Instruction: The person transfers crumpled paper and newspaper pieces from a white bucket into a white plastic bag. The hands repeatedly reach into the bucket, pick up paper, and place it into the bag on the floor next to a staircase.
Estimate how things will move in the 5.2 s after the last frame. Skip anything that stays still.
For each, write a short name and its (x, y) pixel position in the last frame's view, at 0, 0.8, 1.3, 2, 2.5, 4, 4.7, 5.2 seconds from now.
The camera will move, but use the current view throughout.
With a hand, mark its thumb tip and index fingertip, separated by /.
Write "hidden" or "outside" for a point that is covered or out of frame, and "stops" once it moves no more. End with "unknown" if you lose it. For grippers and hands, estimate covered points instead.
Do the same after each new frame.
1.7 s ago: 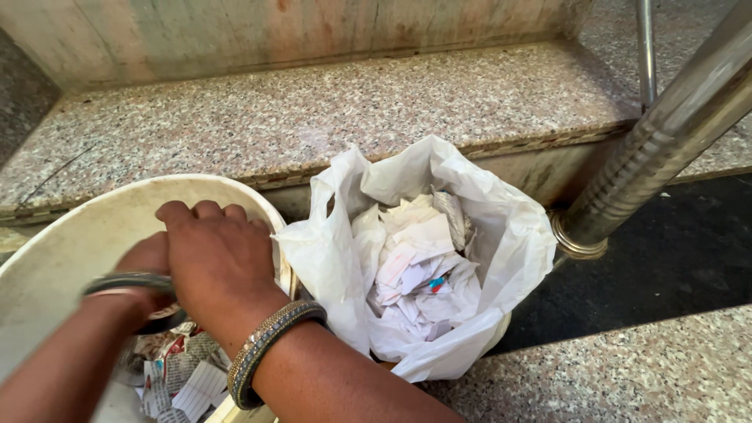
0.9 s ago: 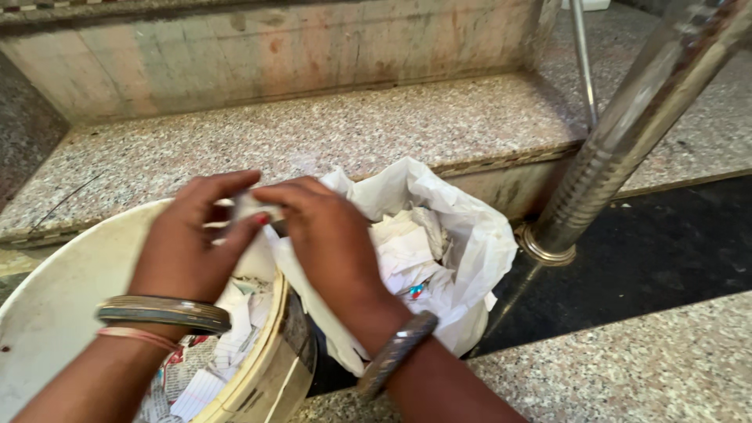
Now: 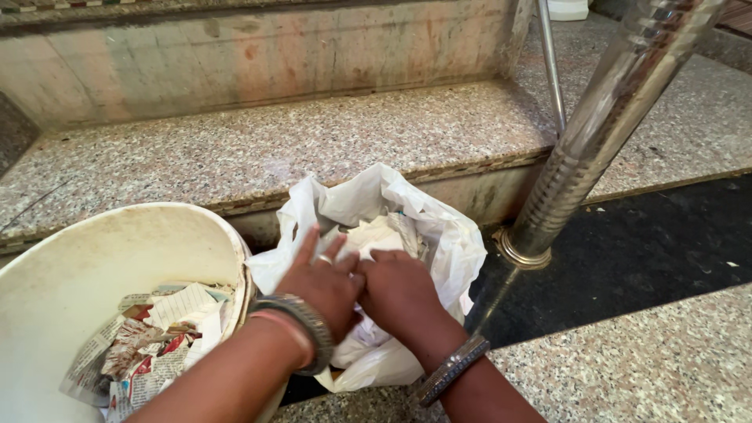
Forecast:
blue and red snack wrapper: (135, 341) hidden hidden hidden (105, 295) (355, 227) (356, 293) (377, 278)
left hand: (355, 312)/(357, 276) (107, 339)/(127, 327) (113, 369)/(135, 363) (125, 348)/(138, 343) (41, 307)/(75, 292) (359, 297)/(345, 238) (355, 309)/(356, 253) (234, 243)/(232, 201)
right hand: (358, 283)/(357, 269) (118, 343)/(114, 319) (130, 362)/(125, 337) (117, 348)/(115, 318) (147, 245)/(145, 207) (364, 237)/(347, 231) (363, 275)/(360, 264) (235, 233)/(221, 216)

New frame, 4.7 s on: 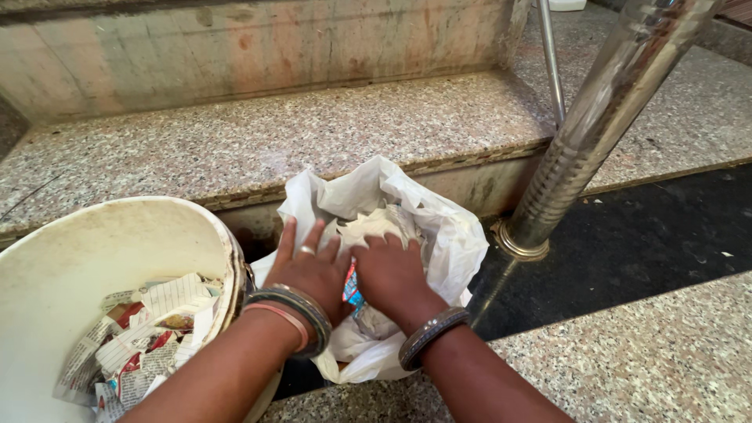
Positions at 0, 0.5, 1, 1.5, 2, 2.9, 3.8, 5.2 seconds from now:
blue and red snack wrapper: (351, 286) (372, 270) (372, 270) (372, 270) (372, 270) (372, 270) (365, 263) (361, 272)
left hand: (350, 301)/(351, 246) (224, 237)/(221, 195) (132, 334)/(151, 311) (169, 348)/(183, 322) (142, 325)/(148, 305) (280, 255)/(291, 208) (342, 301)/(348, 275) (163, 421)/(175, 415)
right hand: (359, 268)/(354, 256) (225, 227)/(210, 209) (143, 332)/(144, 320) (158, 339)/(165, 337) (145, 325)/(136, 303) (300, 209)/(282, 188) (358, 283)/(347, 243) (165, 394)/(172, 378)

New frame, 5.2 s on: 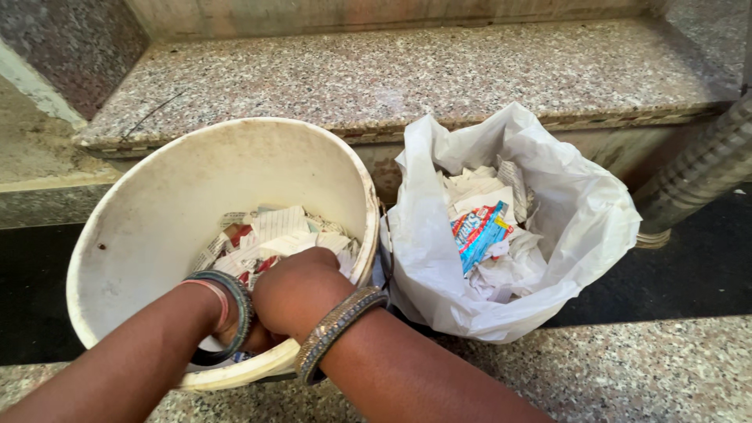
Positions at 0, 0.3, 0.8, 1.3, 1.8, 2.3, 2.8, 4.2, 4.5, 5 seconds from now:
small off-white paper scrap: hidden hidden hidden hidden hidden (432, 178) (493, 196) (479, 204) stops
left hand: (269, 347)/(275, 344) (255, 350)/(266, 354) (275, 355)/(283, 360) (257, 345)/(253, 345) (228, 219)/(211, 202) (403, 196)/(421, 179) (465, 238)/(473, 203) (330, 179)/(330, 155) (276, 251)/(276, 230) (257, 276)/(258, 269)
right hand: (283, 324)/(285, 310) (283, 335)/(286, 319) (279, 340)/(284, 317) (273, 343)/(274, 306) (210, 211)/(172, 167) (449, 185)/(439, 155) (487, 237)/(487, 195) (344, 179)/(333, 125) (280, 211)/(263, 185) (280, 263)/(272, 238)

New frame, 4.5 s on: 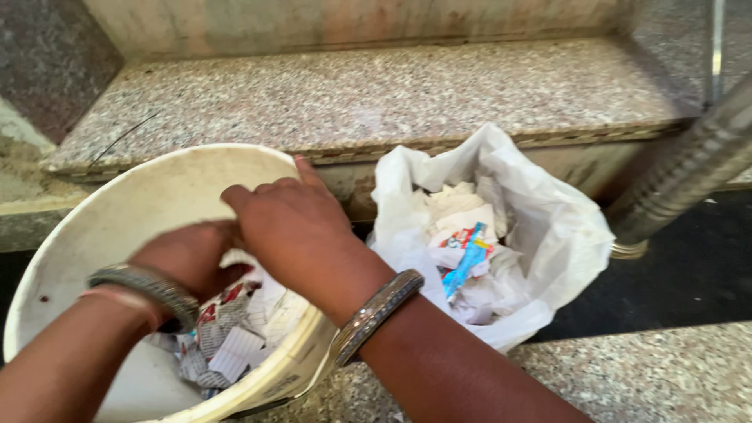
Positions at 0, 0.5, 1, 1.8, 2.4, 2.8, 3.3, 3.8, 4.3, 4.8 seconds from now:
white paper strip: hidden hidden hidden hidden (438, 207) (440, 231) (442, 252) (449, 251) (457, 250) (457, 250)
left hand: (248, 271)/(249, 248) (232, 295)/(234, 288) (222, 294)/(227, 284) (223, 201)/(210, 171) (399, 219)/(415, 214) (455, 287)/(451, 228) (458, 307)/(445, 267) (442, 289)/(448, 221) (233, 230)/(225, 197) (229, 275)/(241, 241)
right hand: (248, 231)/(230, 204) (252, 285)/(244, 257) (223, 288)/(222, 268) (246, 198)/(223, 150) (458, 199)/(455, 197) (480, 240)/(466, 222) (462, 293)/(447, 241) (453, 251)/(440, 205) (244, 227)/(205, 157) (228, 273)/(227, 257)

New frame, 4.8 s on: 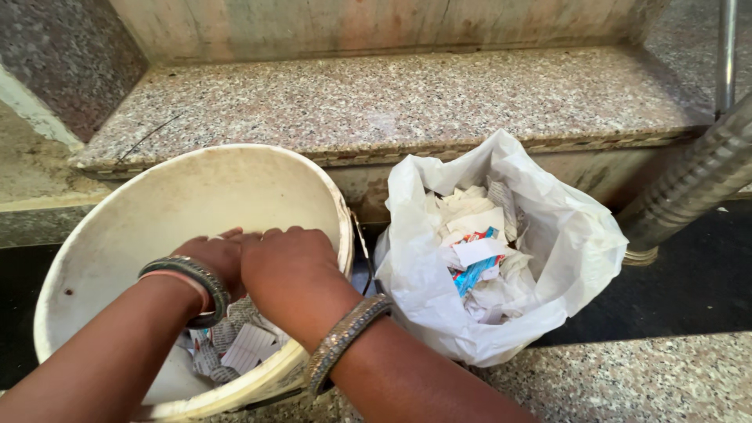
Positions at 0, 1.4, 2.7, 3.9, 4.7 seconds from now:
left hand: (256, 275)/(266, 243) (211, 250)/(206, 247) (461, 265)/(468, 230) (392, 221)/(403, 190) (253, 315)/(269, 308)
right hand: (260, 272)/(258, 257) (219, 243)/(200, 200) (489, 256)/(479, 225) (415, 221)/(409, 160) (261, 267)/(236, 222)

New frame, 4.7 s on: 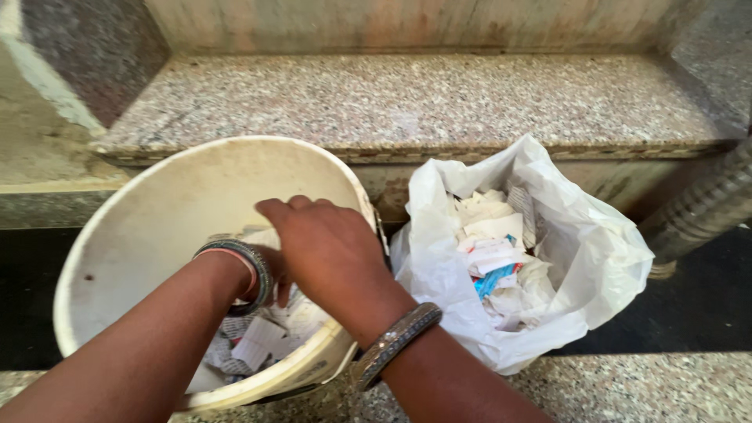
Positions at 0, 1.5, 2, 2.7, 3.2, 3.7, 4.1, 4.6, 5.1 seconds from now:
printed newspaper scrap: hidden (271, 206) (488, 203) hidden hidden hidden (519, 272) stops
left hand: (270, 305)/(285, 299) (261, 200)/(260, 194) (437, 208)/(446, 203) (490, 284)/(481, 251) (484, 304)/(468, 275) (470, 218)/(472, 192) (280, 224)/(270, 198) (209, 291)/(211, 276) (216, 315)/(205, 288)
right hand: (288, 258)/(266, 212) (282, 207)/(266, 146) (467, 197)/(463, 184) (490, 277)/(484, 240) (480, 295)/(475, 257) (487, 216)/(472, 163) (322, 217)/(273, 173) (284, 255)/(268, 239) (284, 258)/(271, 248)

